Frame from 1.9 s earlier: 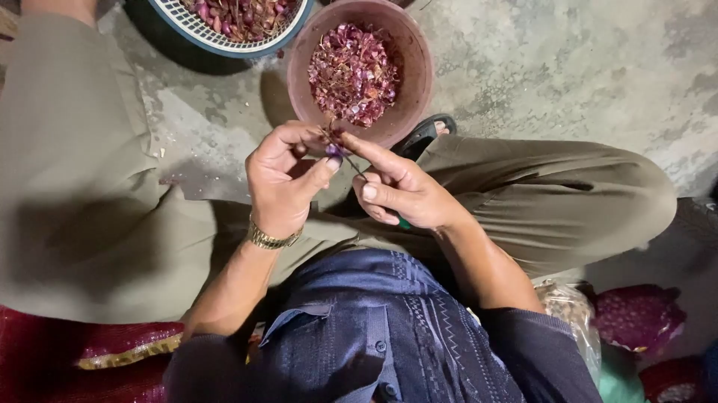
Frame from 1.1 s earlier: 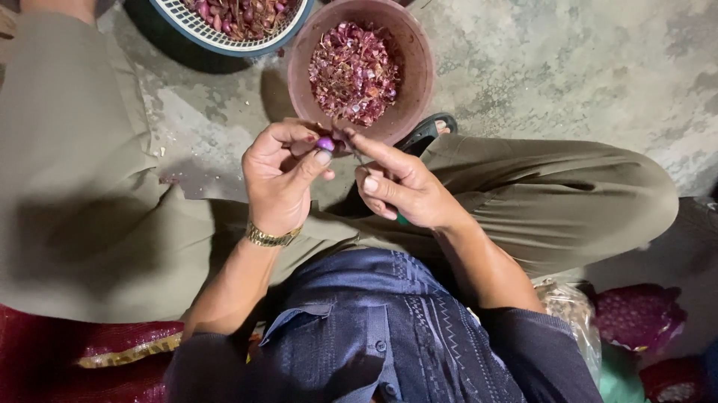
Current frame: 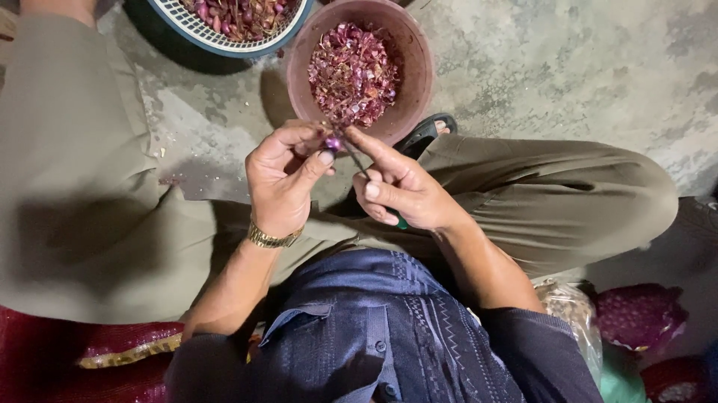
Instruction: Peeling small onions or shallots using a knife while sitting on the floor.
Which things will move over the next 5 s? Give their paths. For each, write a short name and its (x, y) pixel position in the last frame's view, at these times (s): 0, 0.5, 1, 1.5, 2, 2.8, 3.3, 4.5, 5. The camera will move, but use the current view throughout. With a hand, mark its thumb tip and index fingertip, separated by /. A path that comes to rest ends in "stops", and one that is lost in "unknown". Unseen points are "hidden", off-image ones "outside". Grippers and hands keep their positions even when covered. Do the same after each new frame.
green-handled knife: (365, 172) (362, 177) (365, 167) (361, 174) (368, 166) (375, 159) (373, 161) (389, 136) (412, 116)
left hand: (328, 153)/(316, 136) (331, 156)/(317, 147) (330, 155)/(318, 142) (332, 157)/(316, 139) (335, 159)/(312, 141) (322, 154)/(308, 128) (328, 154)/(332, 126) (336, 72)/(334, 63) outside
right hand: (370, 190)/(348, 129) (364, 190)/(341, 134) (368, 181)/(346, 133) (365, 191)/(343, 134) (371, 176)/(350, 129) (370, 166)/(357, 115) (369, 174)/(363, 103) (389, 120)/(377, 90) (389, 113)/(377, 106)

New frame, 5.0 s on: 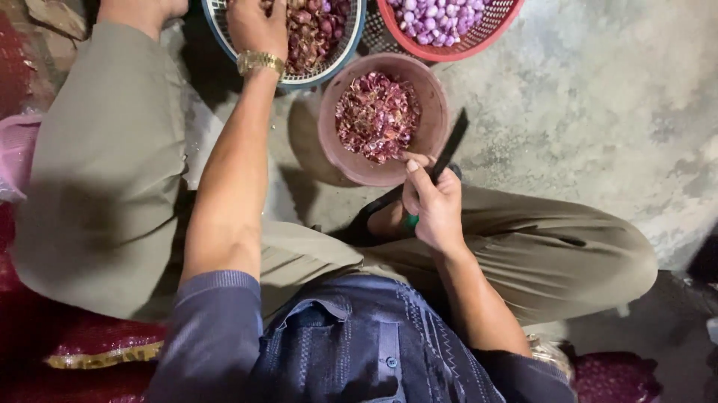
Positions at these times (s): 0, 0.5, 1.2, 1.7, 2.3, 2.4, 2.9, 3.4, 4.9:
green-handled knife: (435, 171) (404, 180) (391, 189) (377, 218) (385, 219) (384, 220) (388, 213) (397, 210) (399, 205)
small purple shallot: hidden hidden (343, 143) (351, 186) (354, 192) (355, 192) (363, 193) (354, 179) (356, 179)
left hand: outside outside (340, 143)/(342, 124) (349, 194)/(343, 182) (351, 196)/(342, 195) (353, 198)/(346, 196) (357, 203)/(352, 180) (345, 190)/(345, 174) (353, 187)/(353, 169)
right hand: (414, 166)/(404, 159) (379, 178)/(390, 140) (395, 192)/(384, 148) (377, 230)/(363, 180) (381, 232)/(365, 185) (381, 231)/(365, 185) (391, 221)/(376, 185) (393, 221)/(385, 166) (399, 212)/(385, 166)

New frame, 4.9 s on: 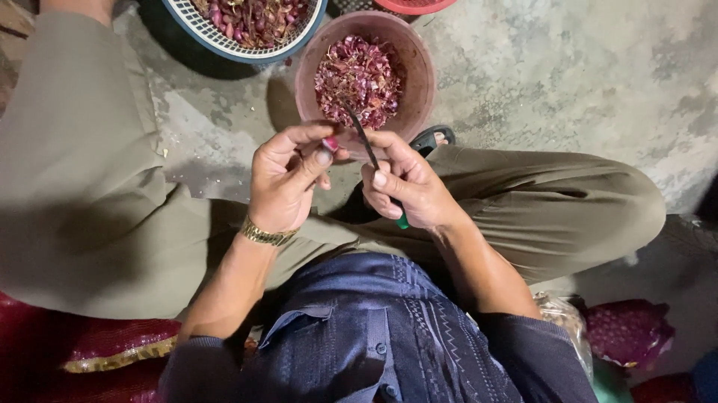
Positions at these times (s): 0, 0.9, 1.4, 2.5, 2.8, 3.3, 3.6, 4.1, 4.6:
green-handled knife: (375, 165) (368, 170) (373, 165) (372, 165) (374, 151) (405, 137) (403, 136) (367, 130) (346, 172)
left hand: (327, 152)/(327, 133) (334, 158)/(328, 134) (317, 149)/(319, 125) (323, 153)/(319, 138) (323, 128)/(321, 122) outside outside outside (325, 156)/(318, 139)
right hand: (375, 172)/(356, 124) (372, 183)/(354, 137) (373, 176)/(361, 127) (370, 175)/(359, 123) (374, 152)/(368, 101) (383, 135)/(374, 131) (371, 142)/(370, 123) (364, 137)/(360, 90) (348, 186)/(328, 130)

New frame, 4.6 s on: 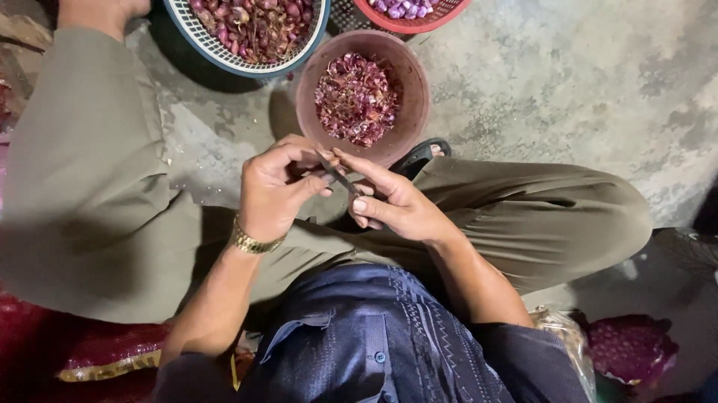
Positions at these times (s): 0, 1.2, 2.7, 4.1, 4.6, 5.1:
green-handled knife: (353, 190) (377, 175) (378, 187) (366, 201) (364, 194) (372, 188)
small purple shallot: (328, 163) (325, 157) (335, 168) (340, 170) (346, 181) (343, 170)
left hand: (333, 174)/(327, 158) (316, 162)/(319, 146) (331, 174)/(331, 159) (337, 177)/(328, 169) (353, 184)/(337, 182) (338, 176)/(335, 158)
right hand: (355, 203)/(337, 150) (381, 184)/(367, 136) (373, 203)/(359, 144) (370, 216)/(352, 164) (369, 208)/(349, 167) (373, 199)/(358, 159)

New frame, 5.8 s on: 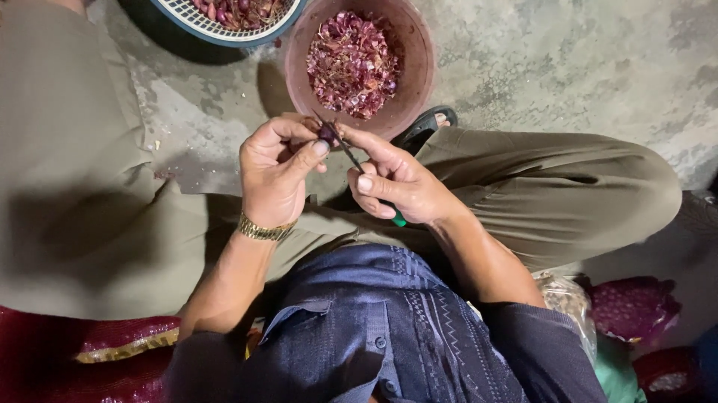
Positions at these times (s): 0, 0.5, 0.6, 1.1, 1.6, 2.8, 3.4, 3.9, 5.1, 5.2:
green-handled knife: (359, 168) (361, 170) (362, 168) (366, 164) (359, 165) (367, 157) (370, 150) (356, 163) (355, 171) (354, 169)
left hand: (321, 144)/(311, 136) (330, 150)/(318, 137) (331, 149)/(319, 134) (328, 149)/(320, 132) (333, 149)/(315, 142) (323, 145)/(321, 122) (311, 138)/(306, 123) (327, 146)/(313, 135) (326, 152)/(310, 145) (332, 154)/(316, 149)
right hand: (361, 183)/(338, 127) (366, 181)/(339, 127) (369, 178)/(343, 129) (372, 179)/(346, 119) (361, 178)/(336, 130) (368, 168)/(348, 119) (369, 163)/(355, 107) (358, 178)/(337, 130) (354, 189)/(334, 131) (355, 187)/(332, 133)

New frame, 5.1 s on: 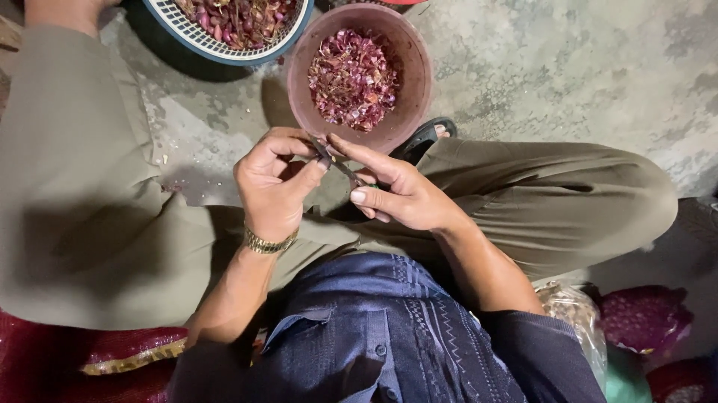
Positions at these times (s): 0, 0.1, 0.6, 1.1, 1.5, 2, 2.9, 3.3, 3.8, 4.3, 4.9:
green-handled knife: (353, 178) (352, 176) (367, 162) (385, 130) (400, 137) (362, 141) (362, 140) (352, 167) (353, 171) (353, 180) (351, 164)
small purple shallot: (323, 156) (325, 155) (319, 149) outside hidden hidden hidden hidden hidden hidden hidden
small purple shallot: hidden hidden hidden hidden hidden hidden (299, 73) (307, 140) (326, 147) (328, 152) hidden
left hand: (326, 160)/(309, 154) (332, 161)/(316, 157) (311, 150)/(314, 137) outside outside outside (292, 75)/(304, 49) (301, 143)/(299, 127) (331, 158)/(319, 143) (323, 161)/(318, 146) (331, 158)/(322, 152)
right hand: (353, 195)/(333, 140) (353, 193)/(331, 142) (369, 173)/(348, 126) (388, 114)/(364, 105) (368, 141)/(370, 145) (353, 150)/(350, 99) (365, 145)/(356, 92) (360, 175)/(337, 131) (360, 179)/(334, 137) (355, 195)/(333, 144) (356, 181)/(335, 135)

